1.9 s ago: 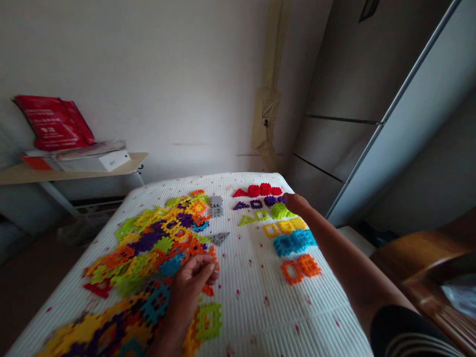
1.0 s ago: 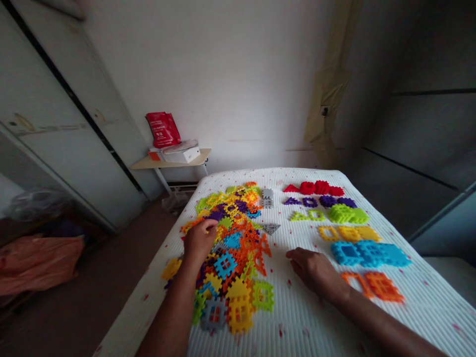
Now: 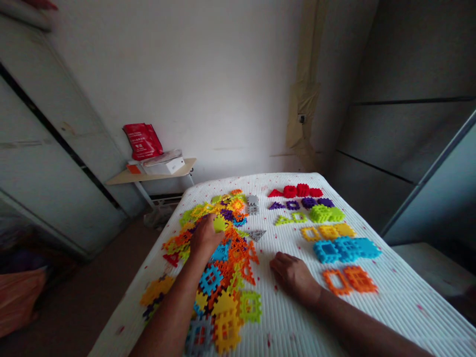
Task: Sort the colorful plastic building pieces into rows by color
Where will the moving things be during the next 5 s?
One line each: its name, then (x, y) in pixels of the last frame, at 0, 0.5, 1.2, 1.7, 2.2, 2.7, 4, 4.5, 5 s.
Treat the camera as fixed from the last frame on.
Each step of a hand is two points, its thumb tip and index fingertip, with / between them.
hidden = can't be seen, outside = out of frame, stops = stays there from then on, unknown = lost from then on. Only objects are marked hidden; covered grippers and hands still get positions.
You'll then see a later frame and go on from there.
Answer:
lime green solid square piece: (219, 224) (253, 244) (267, 248) (346, 204) (339, 206) (333, 209) hidden hidden hidden
left hand: (221, 232)/(217, 218) (251, 243)/(246, 239) (269, 253)/(262, 246) (271, 254)/(259, 243) (274, 257)/(261, 246) (273, 258)/(261, 247) unknown
right hand: (276, 266)/(276, 275) (274, 261)/(269, 252) (268, 261)/(267, 250) (353, 212)/(340, 195) unknown

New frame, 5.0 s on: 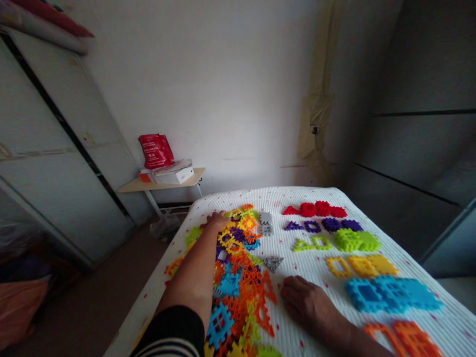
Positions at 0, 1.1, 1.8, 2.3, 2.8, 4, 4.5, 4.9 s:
lime green solid square piece: hidden (203, 233) (209, 231) (215, 235) (224, 239) (251, 216) (240, 232) (251, 211)
left hand: (231, 218)/(226, 213) (223, 243)/(222, 238) (207, 226)/(205, 224) unknown

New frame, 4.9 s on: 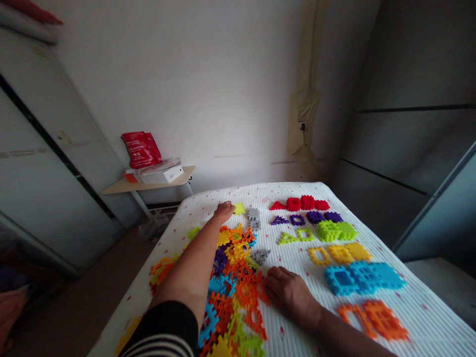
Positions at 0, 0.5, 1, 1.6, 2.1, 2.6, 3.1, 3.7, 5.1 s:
lime green solid square piece: (239, 208) (232, 215) (239, 268) (236, 279) (238, 282) (232, 287) (229, 285) (228, 283) (233, 283)
lime green triangle piece: (239, 211) (232, 219) (238, 272) (240, 279) (246, 277) (277, 277) (280, 282) (288, 237) (287, 237)
left hand: (236, 209)/(233, 206) (232, 215)/(229, 211) (231, 263)/(231, 274) (225, 280)/(233, 276) (234, 296)/(248, 296) (220, 289)/(228, 284) (217, 287)/(225, 282) (218, 287)/(224, 281) (225, 286)/(226, 281)
right hand: (267, 287)/(269, 294) (267, 288)/(271, 293) (265, 289)/(268, 291) (265, 286)/(267, 291) (248, 281)/(252, 282) (293, 283)/(293, 293) (297, 291)/(292, 293) (300, 236)/(293, 233) (262, 267)/(261, 268)

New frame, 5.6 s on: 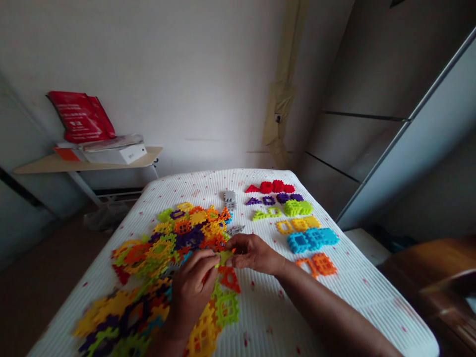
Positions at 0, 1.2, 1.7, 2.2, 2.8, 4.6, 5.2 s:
lime green solid square piece: (225, 258) (226, 257) (226, 251) (225, 252) (246, 243) (303, 204) hidden
left hand: (213, 263)/(221, 263) (219, 258)/(211, 242) (220, 258)/(213, 243) (219, 259)/(211, 257) (222, 261)/(217, 253) (224, 259)/(221, 260) (201, 248)/(207, 244)
right hand: (225, 266)/(227, 254) (234, 270)/(223, 245) (236, 263)/(228, 242) (225, 268)/(225, 247) (254, 253)/(245, 234) (312, 209)/(300, 198) unknown

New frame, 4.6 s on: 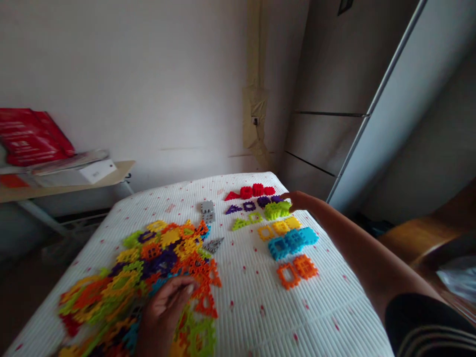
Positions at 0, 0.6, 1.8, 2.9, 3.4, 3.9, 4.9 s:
lime green triangle piece: hidden hidden (187, 254) (199, 282) (239, 258) (236, 265) (239, 224)
left hand: (194, 284)/(194, 285) (169, 275)/(178, 268) (185, 255)/(188, 248) (192, 279)/(190, 268) (183, 277)/(184, 270) (183, 279)/(185, 274) (182, 278)/(185, 276)

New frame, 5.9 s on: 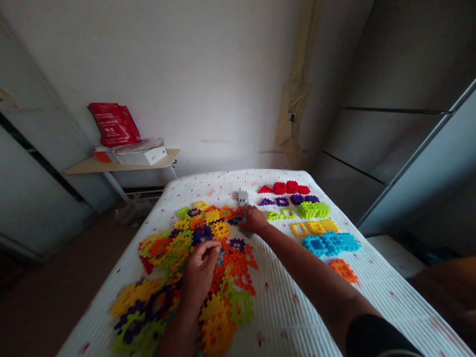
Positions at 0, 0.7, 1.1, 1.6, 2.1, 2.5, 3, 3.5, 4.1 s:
blue square frame piece: (240, 220) (245, 228) (241, 240) (239, 243) (259, 264) (263, 265) (272, 263) (321, 243) (318, 242)
left hand: (219, 247)/(219, 246) (216, 251)/(218, 248) (220, 262)/(221, 252) (215, 259)/(219, 250) (217, 258)/(217, 246) stops
right hand: (241, 223)/(241, 211) (248, 233)/(243, 214) (247, 246)/(242, 238) (242, 236)/(238, 243) (264, 255)/(259, 259) (266, 275)/(264, 256) (269, 275)/(264, 253) (315, 248)/(322, 237) (313, 248)/(322, 238)

